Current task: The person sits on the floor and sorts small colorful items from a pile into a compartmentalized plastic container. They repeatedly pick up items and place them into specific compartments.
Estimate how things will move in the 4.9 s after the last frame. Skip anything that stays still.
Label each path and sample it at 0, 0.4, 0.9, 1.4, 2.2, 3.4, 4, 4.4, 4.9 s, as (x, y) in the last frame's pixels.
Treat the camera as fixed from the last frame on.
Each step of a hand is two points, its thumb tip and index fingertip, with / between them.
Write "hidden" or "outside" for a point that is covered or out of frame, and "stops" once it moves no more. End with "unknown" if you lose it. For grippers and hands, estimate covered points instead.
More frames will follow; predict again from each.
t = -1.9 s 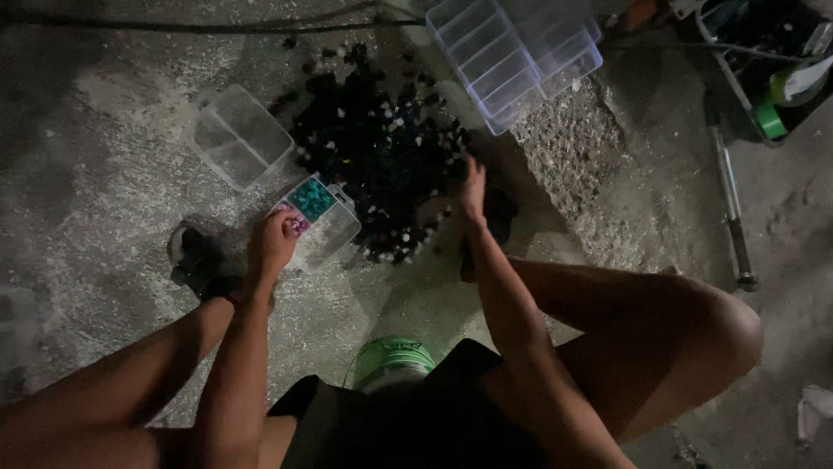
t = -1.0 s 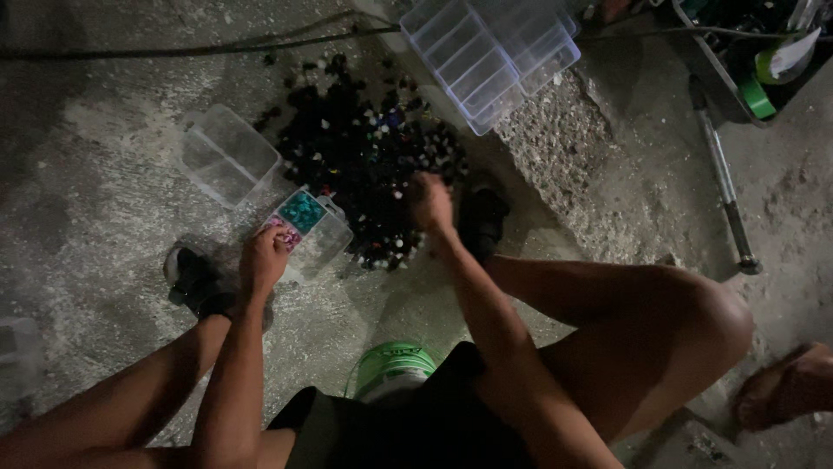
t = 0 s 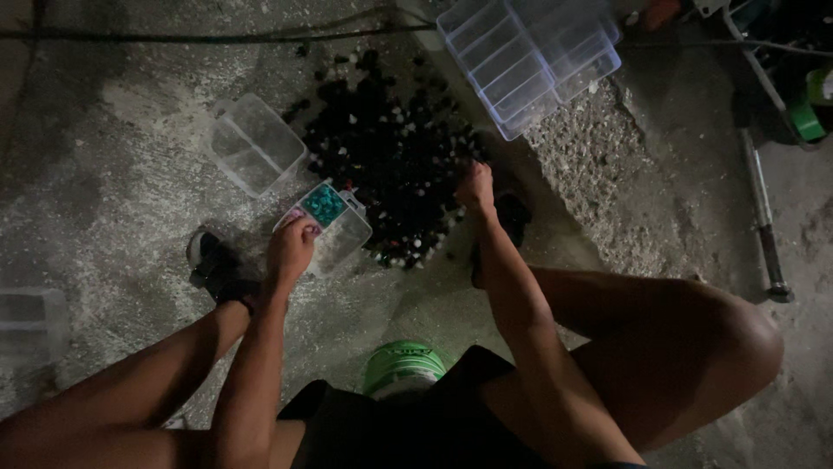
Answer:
left hand: (310, 227)/(314, 219) (367, 208)/(364, 190) (325, 208)/(323, 205) (300, 228)/(303, 215) (307, 228)/(307, 216) (316, 185)/(314, 183) (396, 241)/(392, 248) (289, 289)/(287, 293) (453, 297)/(463, 293)
right hand: (455, 169)/(451, 160) (419, 176)/(401, 184) (383, 189)/(373, 191) (440, 156)/(442, 152) (430, 158)/(449, 160) (389, 161)/(381, 171) (440, 144)/(446, 156) (438, 154)/(440, 153) (442, 163)/(444, 154)

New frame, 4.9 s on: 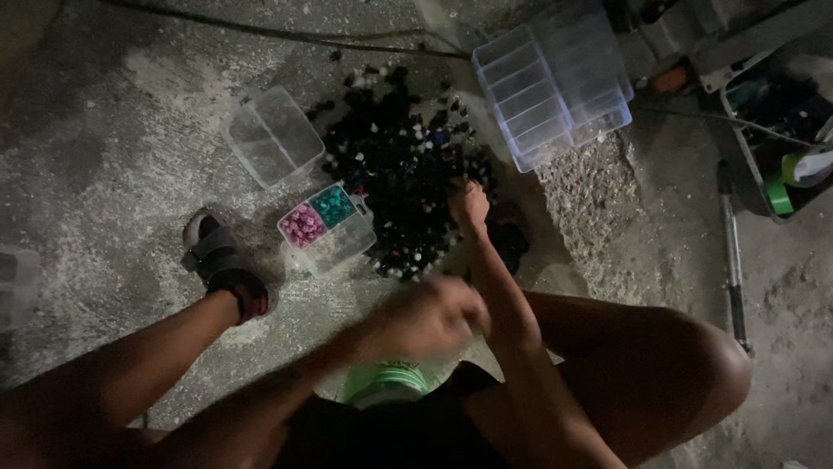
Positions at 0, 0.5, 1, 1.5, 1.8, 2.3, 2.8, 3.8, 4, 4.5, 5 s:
left hand: (451, 314)/(460, 311) (353, 208)/(356, 207) (350, 217)/(355, 196) (358, 211)/(354, 206) (318, 213)/(310, 205) (284, 214)/(277, 203) (289, 211)/(288, 203) (368, 216)/(370, 204) (356, 203)/(355, 203) (313, 206)/(311, 196) (334, 209)/(333, 207)
right hand: (447, 183)/(449, 176) (453, 177)/(451, 178) (363, 197)/(360, 203) (364, 199)/(353, 209) (420, 194)/(414, 194) (484, 200)/(487, 197) (477, 196)/(486, 196) (370, 212)/(363, 215) (397, 194)/(388, 198) (443, 188)/(428, 189) (412, 235)/(411, 233)

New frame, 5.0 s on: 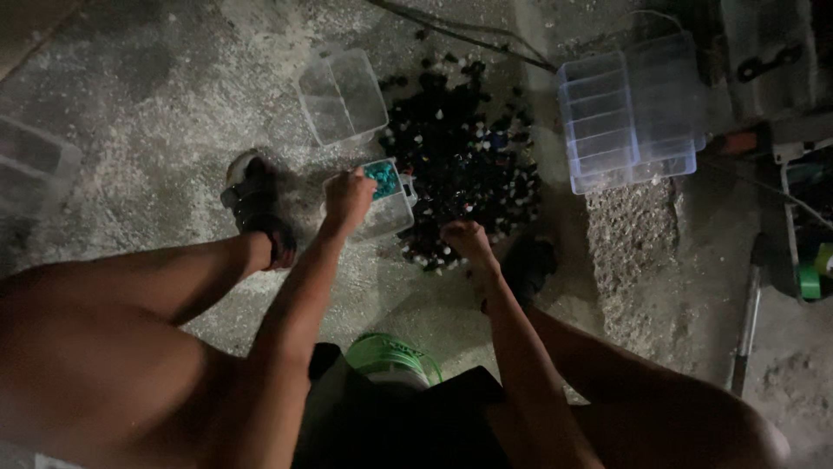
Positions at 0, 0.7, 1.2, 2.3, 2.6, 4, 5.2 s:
left hand: (374, 184)/(373, 182) (373, 182)/(372, 183) (360, 189)/(348, 183) (426, 243)/(448, 223) (438, 268)/(440, 248) (425, 236)/(438, 227) (431, 198)/(431, 198)
right hand: (438, 230)/(438, 228) (451, 229)/(452, 223) (438, 222)/(451, 199) (491, 194)/(488, 201) (491, 199)/(496, 188) (441, 214)/(450, 184) (499, 206)/(502, 200)

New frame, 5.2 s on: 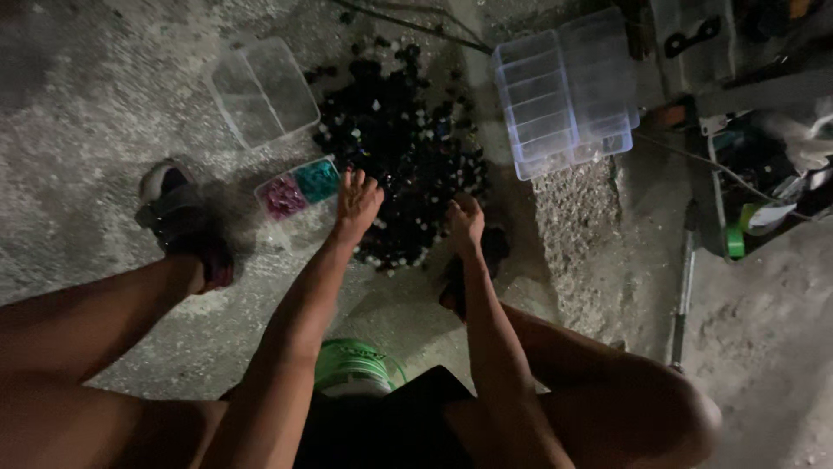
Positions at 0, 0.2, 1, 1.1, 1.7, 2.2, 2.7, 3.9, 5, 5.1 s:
left hand: (378, 188)/(378, 188) (381, 190)/(378, 192) (272, 171)/(271, 161) (280, 184)/(278, 175) (290, 168)/(294, 153) (354, 185)/(359, 177) (390, 241)/(404, 230) (404, 214)/(412, 209) (394, 218)/(398, 204) (386, 184)/(391, 173)
right hand: (448, 191)/(451, 183) (447, 197)/(452, 189) (444, 177)/(445, 173) (441, 177)/(441, 170) (417, 175)/(423, 152) (444, 203)/(458, 179) (482, 190)/(483, 182) (432, 206)/(429, 192) (402, 184)/(400, 163) (405, 200)/(406, 180)

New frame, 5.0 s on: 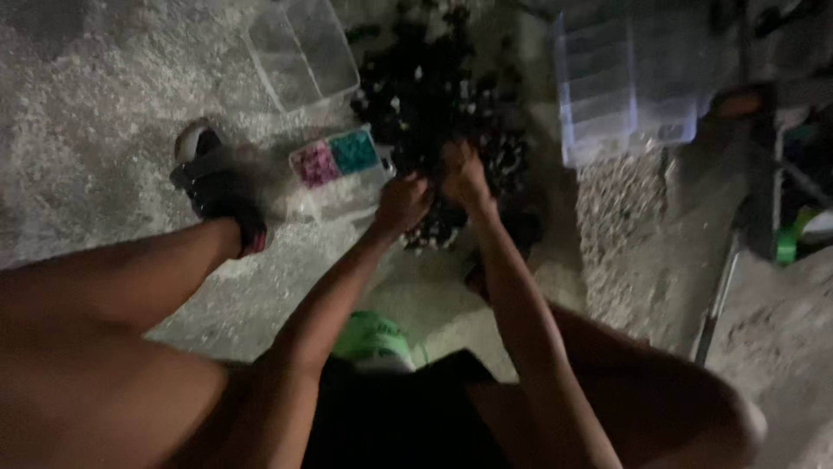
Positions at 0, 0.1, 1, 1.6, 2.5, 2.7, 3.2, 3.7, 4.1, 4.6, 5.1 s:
left hand: (424, 192)/(429, 177) (419, 155)/(426, 144) (435, 186)/(438, 183) (356, 90)/(363, 82) (360, 102)/(364, 97) (364, 117)/(371, 106) (418, 99)/(428, 60) (417, 157)/(434, 145) (382, 108)/(400, 103) (291, 102)/(316, 88) (244, 77)/(258, 32)
right hand: (435, 156)/(435, 133) (435, 172)/(438, 152) (468, 163)/(464, 160) (430, 155)/(433, 117) (448, 138)/(461, 109) (412, 128)/(415, 96) (435, 170)/(436, 159) (447, 150)/(447, 140) (457, 134)/(455, 144) (461, 128)/(451, 115) (475, 105)/(477, 117)

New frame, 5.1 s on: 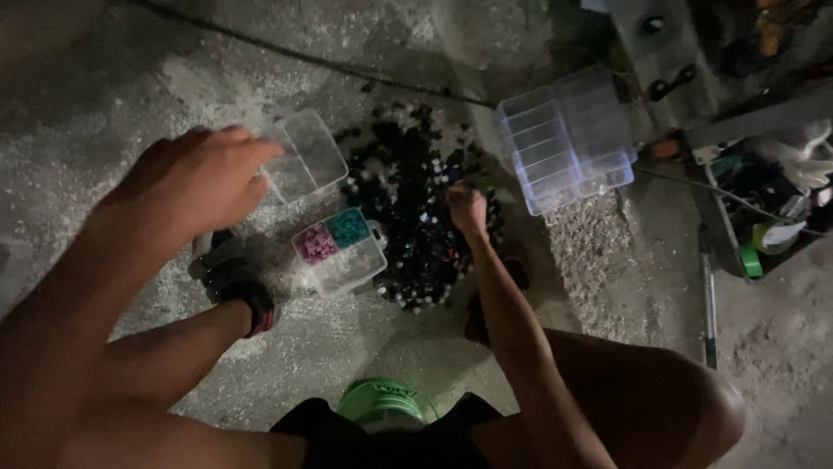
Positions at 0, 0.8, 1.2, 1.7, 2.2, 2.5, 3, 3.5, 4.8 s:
left hand: (254, 185)/(264, 151) (291, 233)/(291, 230) (368, 246)/(367, 243) (365, 256)/(357, 251) (376, 239)/(375, 243) (324, 191)/(321, 194) (347, 179)/(347, 182) (286, 160)/(286, 140) (314, 223)/(308, 214)
right hand: (447, 181)/(451, 191) (444, 186)/(457, 191) (383, 243)/(376, 234) (408, 222)/(402, 213) (437, 215)/(432, 216) (427, 217)/(424, 212) (367, 183)/(360, 186) (435, 199)/(440, 193) (364, 266)/(368, 270)

